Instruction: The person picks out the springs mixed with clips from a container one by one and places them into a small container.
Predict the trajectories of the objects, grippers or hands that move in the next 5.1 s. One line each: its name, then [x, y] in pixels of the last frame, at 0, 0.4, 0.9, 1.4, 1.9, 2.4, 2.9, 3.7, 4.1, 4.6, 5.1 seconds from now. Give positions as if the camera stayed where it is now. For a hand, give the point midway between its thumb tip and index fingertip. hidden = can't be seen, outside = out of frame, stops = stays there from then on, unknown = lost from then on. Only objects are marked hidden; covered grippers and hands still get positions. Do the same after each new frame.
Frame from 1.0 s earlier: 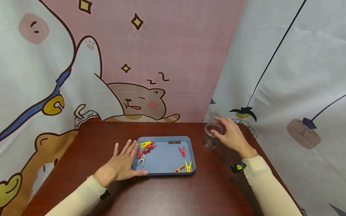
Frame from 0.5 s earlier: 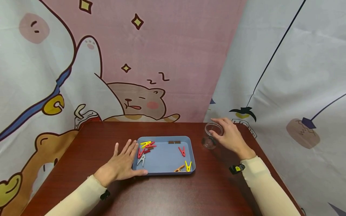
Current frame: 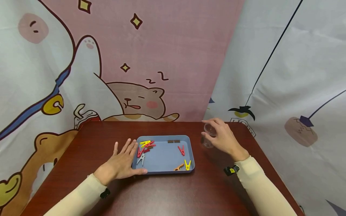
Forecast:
right hand: [206, 128] [197, 131] [186, 136] [178, 139] [170, 142] [163, 146] [156, 151] [150, 154] stops

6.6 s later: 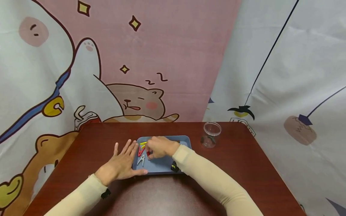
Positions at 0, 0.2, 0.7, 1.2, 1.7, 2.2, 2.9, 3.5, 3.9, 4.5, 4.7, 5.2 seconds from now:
red spring: [148, 154] [149, 153] [150, 152] [152, 150] [156, 149] [160, 148] [165, 145] [173, 141] [179, 138] [190, 133] [194, 132] [202, 128]
right hand: [152, 157] [152, 156] [153, 154] [155, 152] [159, 151] [164, 150] [168, 147] [176, 144] [183, 141] [194, 136] [197, 134] [206, 131]

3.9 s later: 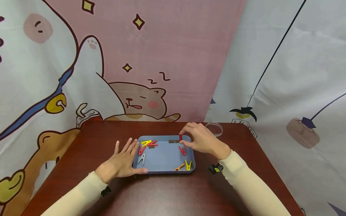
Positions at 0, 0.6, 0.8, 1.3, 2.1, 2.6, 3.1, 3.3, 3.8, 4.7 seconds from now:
red spring: [181, 137] [192, 133] [195, 132] [204, 129] [210, 126] [212, 126] [213, 127] hidden hidden hidden
right hand: [184, 141] [196, 136] [199, 134] [207, 131] [214, 128] [216, 127] [217, 129] [216, 127] stops

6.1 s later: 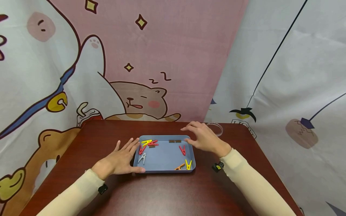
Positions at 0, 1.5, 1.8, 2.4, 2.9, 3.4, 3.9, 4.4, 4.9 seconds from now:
right hand: [187, 137] [163, 145] [160, 147] [156, 148] stops

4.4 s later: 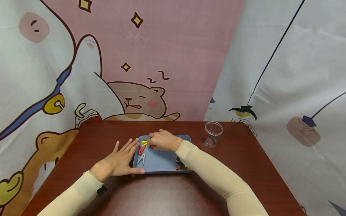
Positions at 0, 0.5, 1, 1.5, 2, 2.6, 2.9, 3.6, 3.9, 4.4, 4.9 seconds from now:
brown spring: [152, 147] [152, 146] [154, 144] [158, 142] [163, 142] [170, 142] [174, 139] [185, 134] [190, 131] [197, 129] [205, 128]
right hand: [154, 149] [154, 148] [158, 145] [162, 144] [167, 144] [173, 144] [178, 143] [189, 136] [194, 133] [201, 131] [209, 130]

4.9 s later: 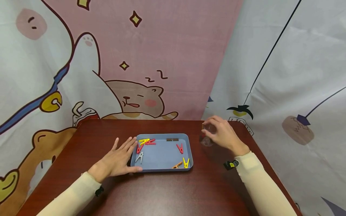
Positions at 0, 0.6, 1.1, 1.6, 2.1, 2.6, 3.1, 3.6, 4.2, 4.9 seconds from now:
brown spring: [203, 127] [207, 126] [209, 125] [210, 125] hidden hidden hidden hidden hidden hidden
right hand: [207, 129] [212, 127] [213, 126] [213, 126] [214, 126] [213, 126] [207, 126] [197, 130] [187, 134] [175, 139]

